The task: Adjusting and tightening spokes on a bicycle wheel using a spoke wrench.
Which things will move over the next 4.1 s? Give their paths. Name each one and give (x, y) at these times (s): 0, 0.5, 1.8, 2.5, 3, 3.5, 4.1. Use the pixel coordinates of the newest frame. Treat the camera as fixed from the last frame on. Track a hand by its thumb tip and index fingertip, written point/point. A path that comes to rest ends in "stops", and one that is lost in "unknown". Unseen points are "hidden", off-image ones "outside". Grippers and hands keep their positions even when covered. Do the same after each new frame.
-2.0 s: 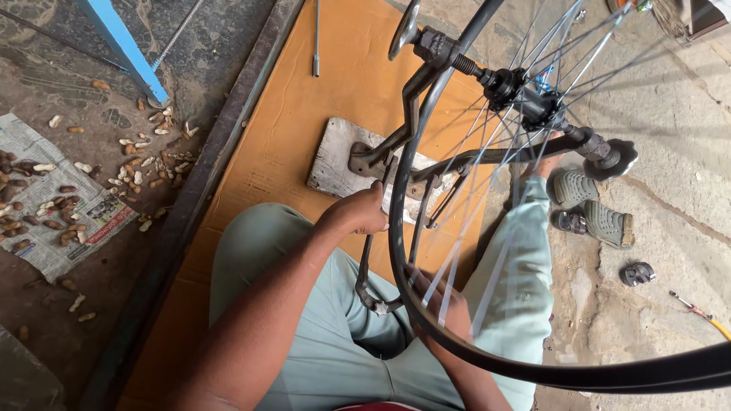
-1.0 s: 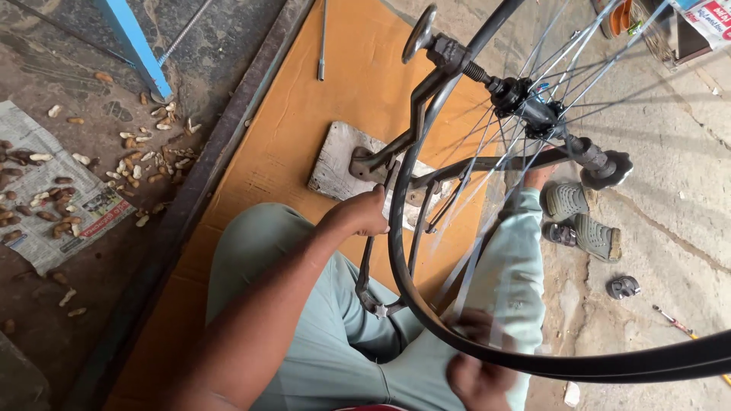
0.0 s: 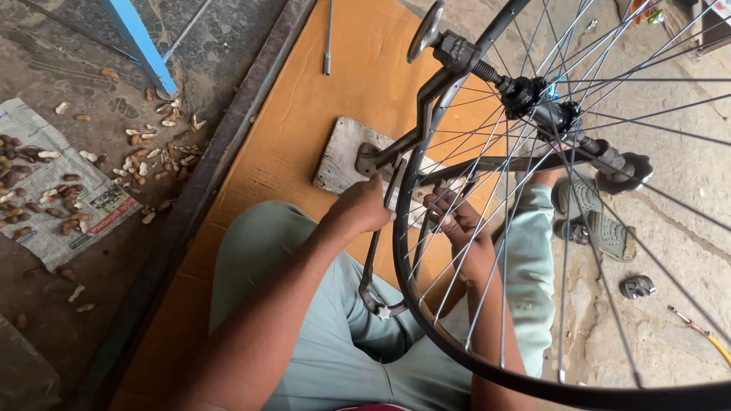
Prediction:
black spoked bicycle wheel: (540, 107) (530, 98) (531, 100) (532, 95) (530, 99) stops
round silver spoke wrench: hidden (419, 250) (430, 271) (414, 248) (416, 255) (414, 234) (414, 265)
left hand: (390, 221)/(378, 188) (416, 249)/(429, 235) (425, 266)/(420, 256) (405, 263)/(421, 244) (428, 273)/(413, 251) (406, 237)/(414, 228) (410, 270)/(409, 264)
right hand: (441, 214)/(439, 189) (443, 224)/(431, 203) (447, 227)/(433, 209) (462, 243)/(440, 219) (463, 244)/(441, 222) (451, 235)/(435, 216) (455, 238)/(440, 220)

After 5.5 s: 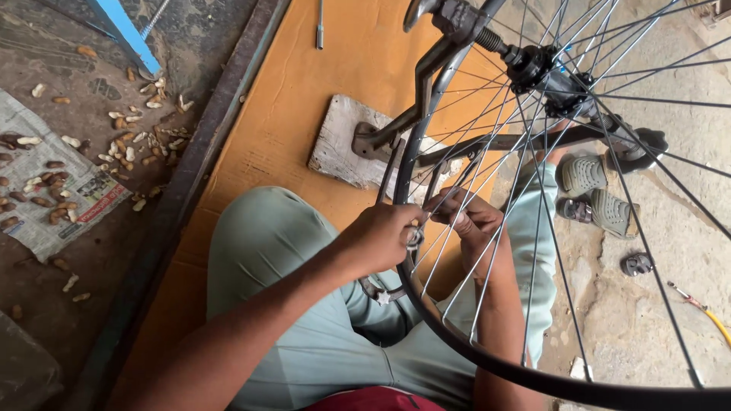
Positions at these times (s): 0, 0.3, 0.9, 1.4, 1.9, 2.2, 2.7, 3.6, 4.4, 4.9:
black spoked bicycle wheel: (548, 80) (548, 79) (551, 90) (552, 86) (550, 92) (549, 90) (543, 86) (545, 92) (534, 93) (535, 99)
round silver spoke wrench: (412, 237) (429, 235) (422, 262) (447, 268) (433, 279) (436, 280) (443, 291) (422, 200) (416, 242) (420, 248)
left hand: (416, 239)/(421, 228) (423, 226)/(432, 212) (416, 261)/(427, 258) (439, 256)/(449, 250) (432, 284)/(441, 274) (443, 300)/(440, 283) (448, 309)/(459, 295) (416, 212)/(422, 196) (417, 252)/(411, 239) (433, 265)/(416, 247)
right hand: (456, 220)/(442, 200) (450, 210)/(438, 188) (452, 206)/(445, 182) (450, 200)/(445, 175) (452, 203)/(446, 178) (451, 201)/(444, 178) (449, 208)/(441, 187) (447, 202)/(443, 177) (446, 210)/(437, 189) (442, 213)/(439, 192)

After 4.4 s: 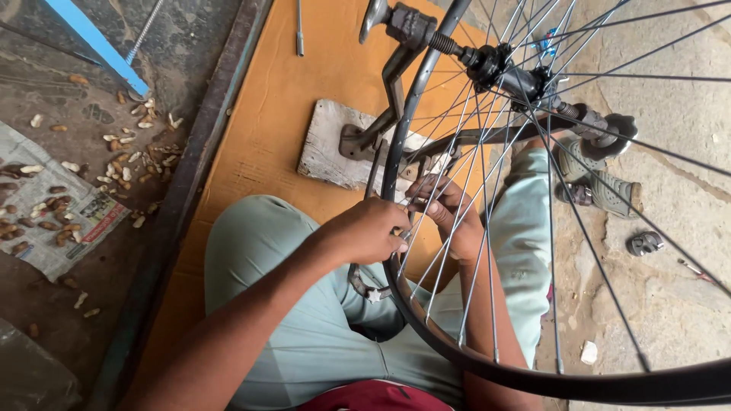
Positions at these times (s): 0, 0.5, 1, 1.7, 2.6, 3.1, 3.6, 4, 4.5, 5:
black spoked bicycle wheel: (511, 79) (513, 85) (510, 83) (508, 78) (493, 73) (488, 65) (447, 60) (439, 46) (396, 38) (403, 39)
round silver spoke wrench: (405, 236) (410, 242) (410, 256) hidden (393, 228) outside hidden hidden hidden hidden
left hand: (407, 246)/(400, 234) (425, 259)/(406, 241) (415, 281)/(425, 261) (401, 214)/(407, 205) (392, 236)/(388, 217) outside outside (356, 60)/(352, 61) (276, 155)/(274, 156) (285, 244)/(283, 243)
right hand: (432, 202)/(424, 182) (430, 206)/(427, 185) (436, 217)/(424, 203) (439, 220)/(421, 204) (433, 216)/(410, 211) (540, 195)/(486, 197) (494, 239)/(459, 243) (374, 230)/(364, 231) (362, 241)/(358, 235) (365, 229)/(366, 233)

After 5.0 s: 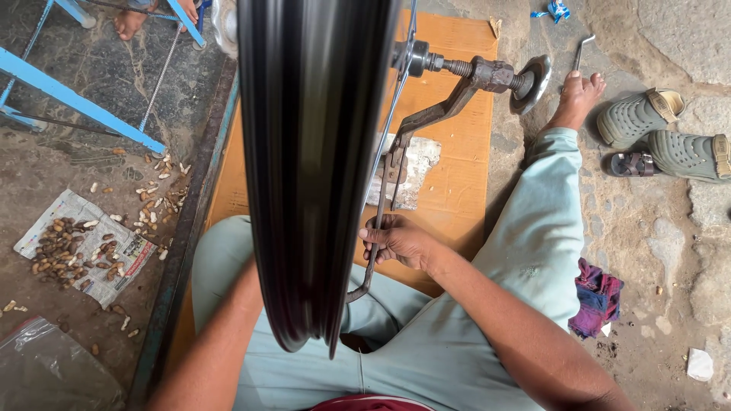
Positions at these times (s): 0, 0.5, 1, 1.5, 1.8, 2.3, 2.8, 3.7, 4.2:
black spoked bicycle wheel: (371, 53) (373, 51) (376, 53) (382, 52) (386, 55) (372, 62) (368, 58) (389, 56) hidden
left hand: (307, 256)/(305, 255) (316, 291)/(316, 288) (316, 305)/(317, 317) (316, 308)/(312, 322) (329, 311)/(330, 311) (312, 303)/(325, 272) (299, 313)/(323, 271) (207, 381)/(223, 343) unknown

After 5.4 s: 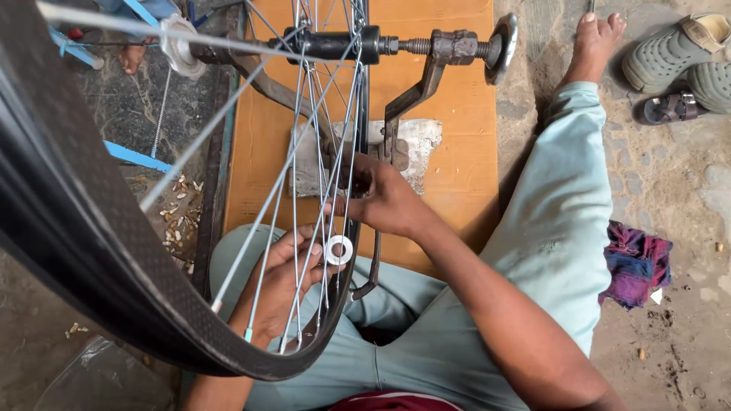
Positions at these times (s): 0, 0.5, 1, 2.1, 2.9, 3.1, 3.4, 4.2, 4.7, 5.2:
black spoked bicycle wheel: (331, 45) (333, 50) (330, 48) (332, 47) (324, 49) (327, 45) (331, 54) (339, 55) (345, 58) (343, 46)
round silver spoke wrench: (337, 249) (340, 244) (334, 250) (312, 331) (308, 219) (341, 243) (340, 253) (321, 338) (354, 271) (353, 241)
left hand: (321, 251)/(329, 237) (329, 250)/(336, 234) (328, 261)/(334, 232) (309, 298)/(321, 312) (315, 234)/(321, 219) (333, 245)/(339, 228) (347, 264)/(338, 249) (288, 322)/(334, 318) (347, 266)/(357, 251) (350, 251)/(352, 239)
right hand: (328, 208)/(332, 173) (331, 211)/(335, 161) (329, 214)/(334, 160) (341, 240)/(348, 207) (347, 225)/(351, 197) (346, 225)/(351, 199) (347, 229)/(354, 201) (342, 247)/(367, 238) (354, 209)/(357, 196) (353, 219)/(360, 213)

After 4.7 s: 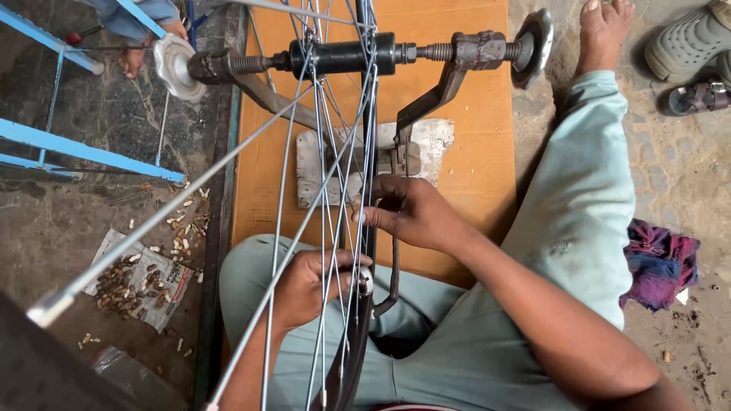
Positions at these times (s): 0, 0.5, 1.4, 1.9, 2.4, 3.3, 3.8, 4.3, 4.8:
black spoked bicycle wheel: (342, 56) (338, 44) (343, 62) (331, 55) (339, 57) (338, 62) (339, 60) (338, 67) (340, 74)
round silver spoke wrench: (363, 280) (361, 249) (364, 283) (345, 337) (361, 291) hidden hidden (361, 289) (364, 300)
left hand: (355, 275)/(365, 258) (358, 260)/(359, 246) (380, 292)/(360, 258) (325, 341)/(360, 319) (350, 288)/(362, 271) (357, 283)/(364, 265) (348, 278)/(348, 261) (352, 298)/(356, 270) (339, 300)/(366, 272)
right hand: (360, 218)/(362, 203) (359, 229)/(367, 220) (357, 250)/(357, 236) (356, 267)/(359, 270) (359, 264)/(354, 215) (360, 272)/(349, 235) (357, 269)/(351, 234) (360, 270)/(353, 235) (360, 280)/(353, 245)

